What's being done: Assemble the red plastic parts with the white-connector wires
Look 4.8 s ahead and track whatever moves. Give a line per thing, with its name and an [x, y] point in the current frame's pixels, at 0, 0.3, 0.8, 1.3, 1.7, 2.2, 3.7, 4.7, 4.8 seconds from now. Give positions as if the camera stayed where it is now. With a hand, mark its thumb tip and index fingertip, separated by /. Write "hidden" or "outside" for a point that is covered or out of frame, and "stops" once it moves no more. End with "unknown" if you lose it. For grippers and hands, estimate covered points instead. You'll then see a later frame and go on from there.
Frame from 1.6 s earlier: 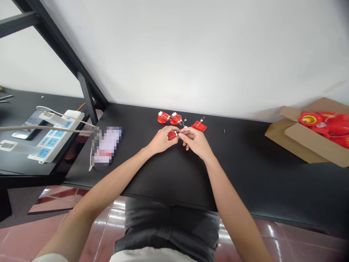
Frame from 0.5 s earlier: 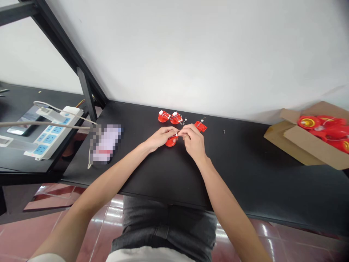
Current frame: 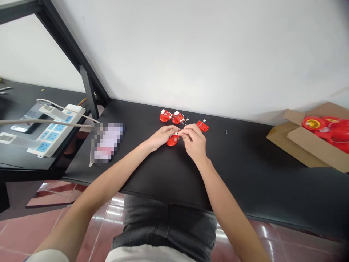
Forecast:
red plastic part: [173, 140] [174, 141] [174, 141] [177, 140] [178, 140] [178, 139] [188, 131] stops
red plastic part: [165, 116] [165, 116] [165, 116] [165, 116] [165, 116] [165, 116] [165, 116] [172, 136] [172, 135]
white-connector wire: [176, 135] [175, 139] [176, 138] [178, 136] [179, 135] [179, 134] [153, 118] [149, 118] [149, 118]
white-connector wire: [166, 114] [166, 114] [166, 114] [166, 114] [166, 114] [166, 114] [166, 114] [175, 135] [176, 135]
left hand: [180, 130]/[179, 136] [179, 130]/[182, 137] [172, 142]/[169, 138] [175, 142]/[173, 139] [176, 141]/[175, 138] [177, 138]/[177, 138] [154, 116]/[153, 108] [176, 141]/[177, 135] [178, 140]/[178, 136]
right hand: [183, 131]/[178, 137] [180, 135]/[179, 139] [185, 132]/[183, 131] [185, 133]/[184, 136] [182, 137]/[183, 126] [179, 141]/[178, 137] [188, 136]/[190, 126] [181, 144]/[179, 141] [180, 142]/[178, 143]

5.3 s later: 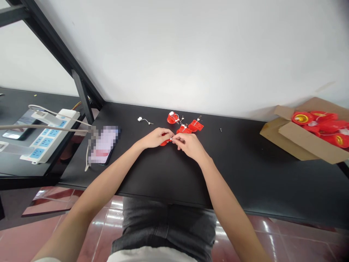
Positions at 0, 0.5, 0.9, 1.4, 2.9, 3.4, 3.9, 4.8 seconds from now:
red plastic part: [165, 142] [164, 142] [165, 143] [167, 142] [169, 139] [170, 139] [173, 138] [171, 141]
white-connector wire: [171, 139] [170, 138] [168, 138] [167, 137] [172, 134] [172, 134] [172, 134] [166, 125]
left hand: [174, 135]/[173, 142] [173, 133]/[175, 140] [172, 133]/[178, 137] [166, 144]/[170, 135] [170, 135]/[167, 135] [170, 133]/[168, 136] [171, 139]/[171, 137] [160, 121]/[161, 120]
right hand: [173, 140]/[172, 145] [172, 140]/[171, 143] [170, 140]/[165, 137] [177, 140]/[175, 143] [172, 142]/[170, 135] [172, 142]/[170, 137] [172, 140]/[171, 132] [172, 144]/[169, 132]

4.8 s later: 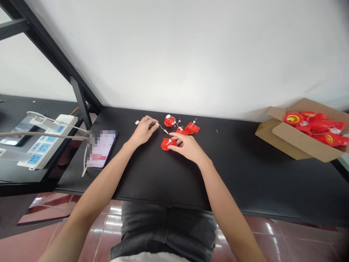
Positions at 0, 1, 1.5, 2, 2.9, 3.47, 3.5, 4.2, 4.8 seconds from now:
red plastic part: [168, 144] [167, 147] [185, 131] stops
red plastic part: [170, 122] [170, 121] [164, 131] [164, 139] [163, 142] [161, 144] [161, 144] [166, 144] [167, 144]
white-connector wire: [162, 128] [152, 120] stops
white-connector wire: [171, 119] [170, 118] [169, 131] [169, 138] stops
left hand: [158, 125]/[159, 124] [162, 131]/[169, 122] [167, 133]/[170, 122] [171, 145]/[172, 137] [170, 137]/[171, 142] [169, 138]/[170, 143] [169, 138]/[170, 143] [168, 135]/[174, 136] [166, 145]/[164, 142]
right hand: [169, 147]/[167, 135] [169, 152]/[166, 146] [183, 135]/[186, 132] [175, 145]/[173, 145] [170, 141]/[169, 146] [170, 141]/[167, 145] [170, 141]/[167, 145] [170, 138]/[165, 137] [176, 143]/[176, 146]

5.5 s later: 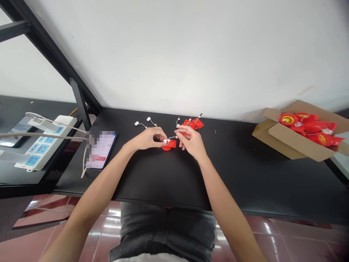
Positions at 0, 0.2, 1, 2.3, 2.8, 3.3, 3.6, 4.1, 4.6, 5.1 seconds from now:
white-connector wire: [170, 138] [168, 140] [168, 137] [157, 123] [157, 123] [157, 123] [158, 123] [157, 124] [160, 127] [170, 139]
left hand: [168, 145]/[166, 143] [168, 145]/[167, 143] [169, 141]/[167, 142] [155, 124]/[157, 122] [155, 126]/[159, 124] [156, 126]/[159, 125] [156, 126]/[160, 125] [152, 129]/[156, 124] [157, 131]/[160, 129] [173, 138]/[173, 133]
right hand: [176, 133]/[176, 129] [170, 144]/[170, 139] [171, 143]/[168, 141] [212, 117]/[206, 129] [216, 117]/[210, 128] [221, 118]/[216, 128] [246, 124]/[236, 128] [212, 132]/[213, 129] [192, 135]/[192, 137] [173, 140]/[169, 134]

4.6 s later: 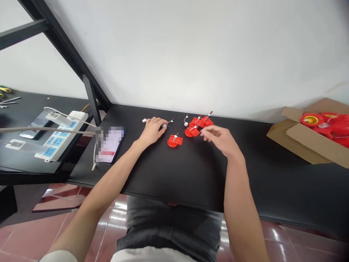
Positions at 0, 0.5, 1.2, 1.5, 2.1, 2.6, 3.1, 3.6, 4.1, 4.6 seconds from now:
white-connector wire: [167, 124] [178, 136] [183, 137] [187, 137] [188, 137] [186, 137] [185, 138] [184, 135] [182, 135] [181, 137]
left hand: [165, 128]/[168, 126] [181, 135]/[181, 130] [183, 148]/[181, 139] [178, 145]/[182, 132] [181, 148]/[185, 135] [181, 150]/[186, 135] [180, 149]/[186, 135] [182, 148]/[186, 133] stops
right hand: [200, 133]/[200, 134] [180, 138]/[177, 131] [182, 140]/[179, 134] [184, 140]/[181, 133] [184, 140]/[188, 138] [183, 137]/[187, 139] [184, 138]/[182, 137] [183, 136]/[183, 133] [182, 136]/[180, 134] [181, 137]/[179, 137]

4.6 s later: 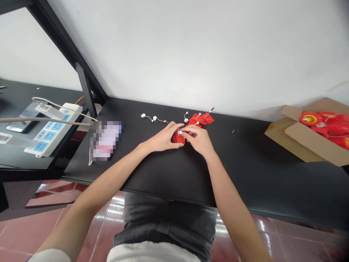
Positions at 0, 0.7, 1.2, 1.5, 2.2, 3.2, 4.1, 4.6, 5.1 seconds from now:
left hand: [183, 145]/[186, 127] [183, 144]/[185, 126] [182, 143]/[181, 125] [179, 143]/[182, 130] [180, 143]/[182, 134] [180, 132]/[181, 133] [182, 140]/[182, 133] stops
right hand: [181, 133]/[179, 133] [179, 132]/[178, 135] [184, 142]/[180, 138] [182, 140]/[181, 141] [183, 134]/[183, 135] [181, 137]/[182, 140] [182, 133]/[180, 133] [182, 133]/[181, 135] [182, 134]/[183, 135]

